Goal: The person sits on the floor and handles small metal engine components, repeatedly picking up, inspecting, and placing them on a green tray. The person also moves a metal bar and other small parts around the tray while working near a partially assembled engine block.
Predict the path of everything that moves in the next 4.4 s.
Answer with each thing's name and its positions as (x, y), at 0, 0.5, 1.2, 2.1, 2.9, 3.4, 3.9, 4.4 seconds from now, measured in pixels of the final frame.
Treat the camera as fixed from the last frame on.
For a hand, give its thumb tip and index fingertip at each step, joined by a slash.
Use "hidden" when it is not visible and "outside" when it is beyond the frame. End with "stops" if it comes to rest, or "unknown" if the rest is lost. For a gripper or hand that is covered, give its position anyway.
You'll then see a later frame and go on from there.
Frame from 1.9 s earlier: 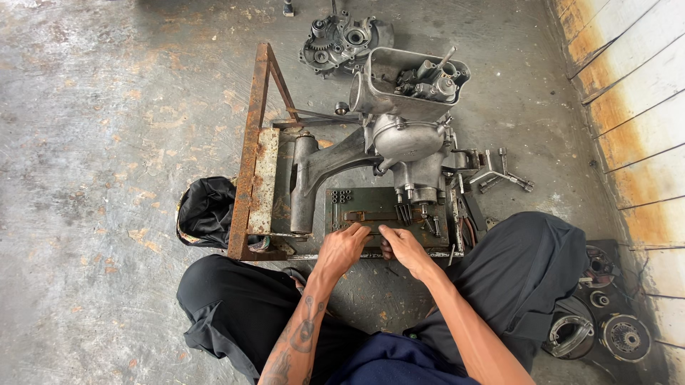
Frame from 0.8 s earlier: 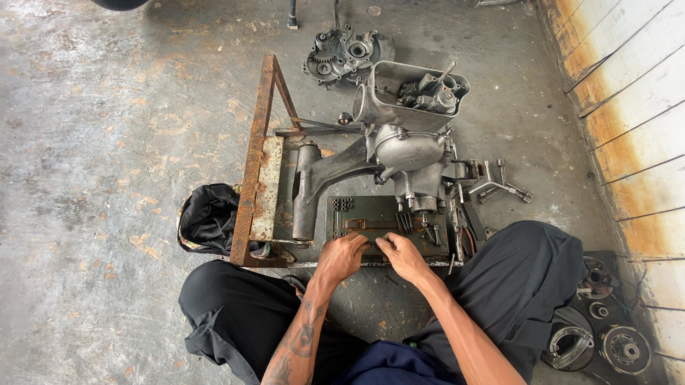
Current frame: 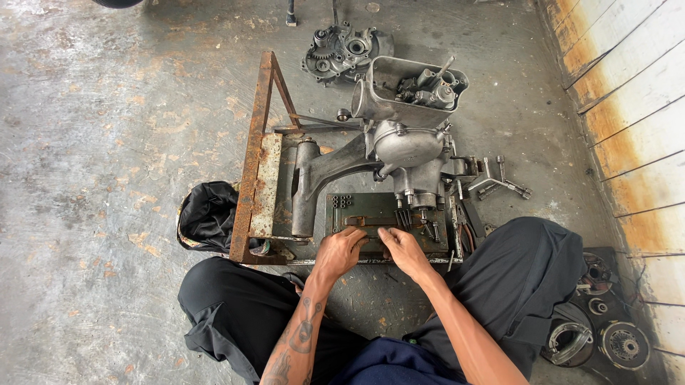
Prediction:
dark steel bolt: (371, 237) (371, 237) (370, 237) (370, 237) (370, 237) (351, 211) (330, 183) (330, 182)
small hex nut: (379, 236) (377, 237) (376, 237) (376, 235) (376, 236) (374, 227) (353, 205) (353, 197)
left hand: (365, 239)/(365, 239) (363, 238)/(364, 238) (363, 238)/(363, 238) (362, 239)/(365, 238) (362, 240)/(364, 239) (337, 198)/(339, 194) (325, 189)/(324, 184) (325, 188)/(324, 182)
right hand: (382, 231)/(379, 243) (380, 231)/(379, 242) (375, 237)/(375, 236) (378, 234)/(376, 239) (377, 236)/(376, 236) (370, 229)/(375, 227) (351, 210)/(354, 202) (348, 209)/(350, 193)

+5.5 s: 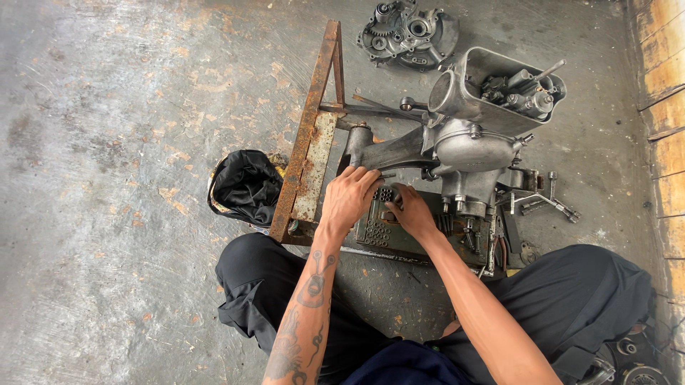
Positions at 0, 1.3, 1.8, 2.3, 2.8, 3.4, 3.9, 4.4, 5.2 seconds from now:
dark steel bolt: (386, 176) (430, 231) (438, 233) (407, 206) (392, 205) (401, 213) (419, 227) (421, 226) (404, 213)
left hand: (379, 181)/(379, 174) (429, 230)/(432, 224) (437, 231)/(440, 230) (397, 210)/(403, 204) (381, 209)/(386, 203) (393, 212)/(396, 208) (415, 228)/(420, 224) (415, 222)/(419, 219) (401, 213)/(402, 209)
right hand: (388, 200)/(392, 186) (443, 231)/(432, 237) (440, 232)/(433, 231) (421, 236)/(417, 236) (397, 233)/(399, 226) (424, 216)/(411, 212) (420, 228)/(414, 225) (430, 234)/(425, 230) (415, 231)/(413, 230)

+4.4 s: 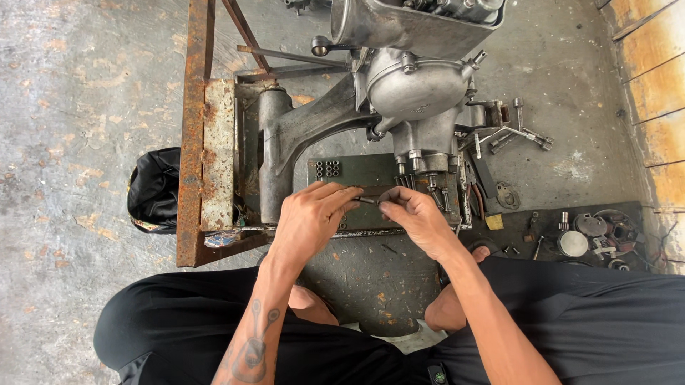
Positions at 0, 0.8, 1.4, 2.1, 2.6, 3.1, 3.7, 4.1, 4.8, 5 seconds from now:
dark steel bolt: (367, 200) (341, 190) (339, 191) (341, 192) (361, 204) (363, 209) (315, 201) stops
left hand: (355, 199)/(361, 193) (336, 190)/(339, 185) (334, 193)/(336, 185) (334, 196)/(335, 189) (355, 208)/(354, 208) (359, 207)/(343, 221) (334, 195)/(317, 204) (332, 193)/(320, 199) stops
right hand: (382, 206)/(376, 202) (367, 204)/(365, 203) (364, 227)/(366, 216) (357, 237)/(354, 228) (357, 218)/(359, 190) (353, 219)/(359, 210) (364, 222)/(368, 212) (363, 222)/(363, 218) (364, 219)/(355, 206) (364, 219)/(354, 209)

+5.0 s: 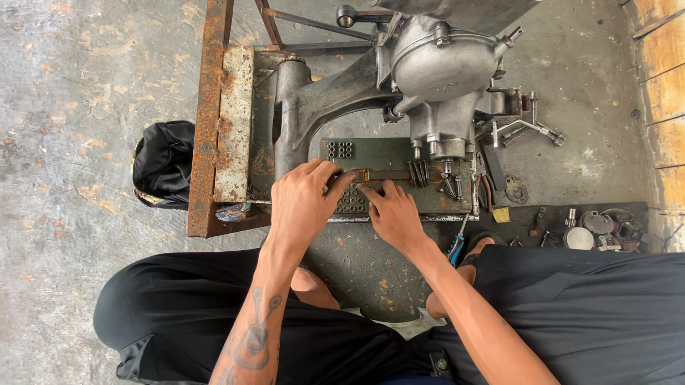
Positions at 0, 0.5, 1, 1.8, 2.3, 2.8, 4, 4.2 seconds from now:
dark steel bolt: (333, 180) (362, 180) (410, 176) stops
dark steel bolt: (448, 186) (448, 186) (448, 186) hidden hidden (440, 189) (399, 196) (393, 197)
left hand: (352, 174)/(339, 176) (352, 170)/(357, 171) (362, 187)/(360, 176) (361, 190)/(360, 181) (361, 191)/(360, 183) (363, 190)/(361, 183) (397, 200)/(399, 193) (387, 200)/(390, 196)
right hand: (374, 204)/(364, 193) (367, 191)/(359, 176) (406, 193)/(408, 188) (408, 183)/(419, 176) (412, 189)/(422, 186) (432, 188)/(435, 189) (387, 212)/(388, 212) (389, 212)/(392, 217)

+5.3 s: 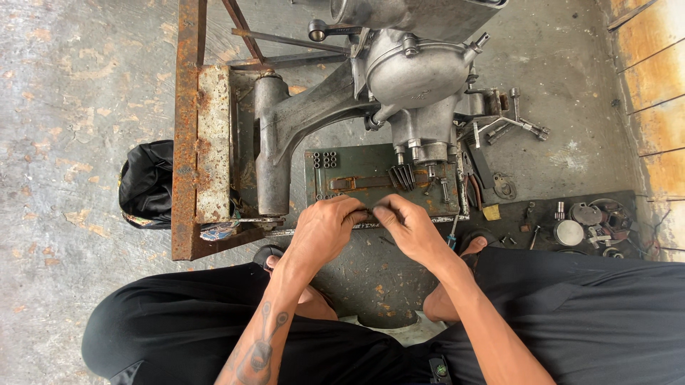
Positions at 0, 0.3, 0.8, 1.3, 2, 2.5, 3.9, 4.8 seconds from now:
dark steel bolt: (368, 212) (367, 211) (369, 209) (368, 210) (349, 184) (300, 154) hidden (351, 191)
small hex nut: (376, 211) (373, 210) (377, 207) (375, 210) (381, 205) (346, 154) (338, 155) (338, 155)
left hand: (362, 209)/(362, 217) (359, 209)/(362, 216) (361, 208)/(361, 214) (361, 209)/(360, 214) (346, 184)/(346, 182) (300, 161)/(299, 153) (335, 190)/(336, 187) (343, 195)/(343, 195)
right hand: (377, 206)/(371, 215) (371, 213)/(370, 205) (379, 203)/(373, 209) (374, 209)/(370, 209) (376, 210)/(375, 202) (344, 159)/(348, 149) (358, 180)/(353, 205) (351, 198)/(353, 185)

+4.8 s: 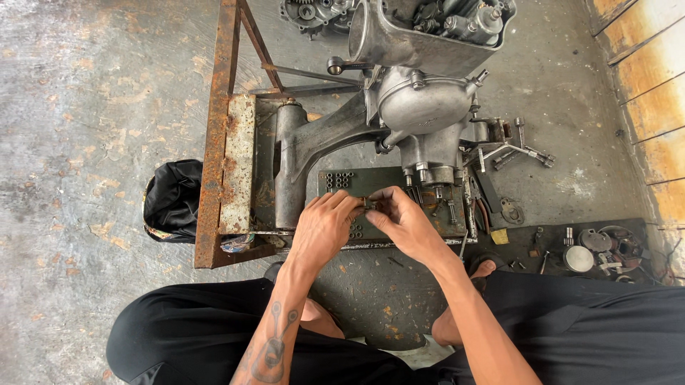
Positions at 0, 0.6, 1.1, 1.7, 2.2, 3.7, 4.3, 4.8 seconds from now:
right hand: (366, 212)/(368, 200) (373, 207)/(371, 216) (380, 205)/(373, 206) (374, 216)/(372, 205) (373, 211)/(372, 197) (376, 205)/(372, 200) (377, 217)/(375, 204) (377, 214)/(374, 205)

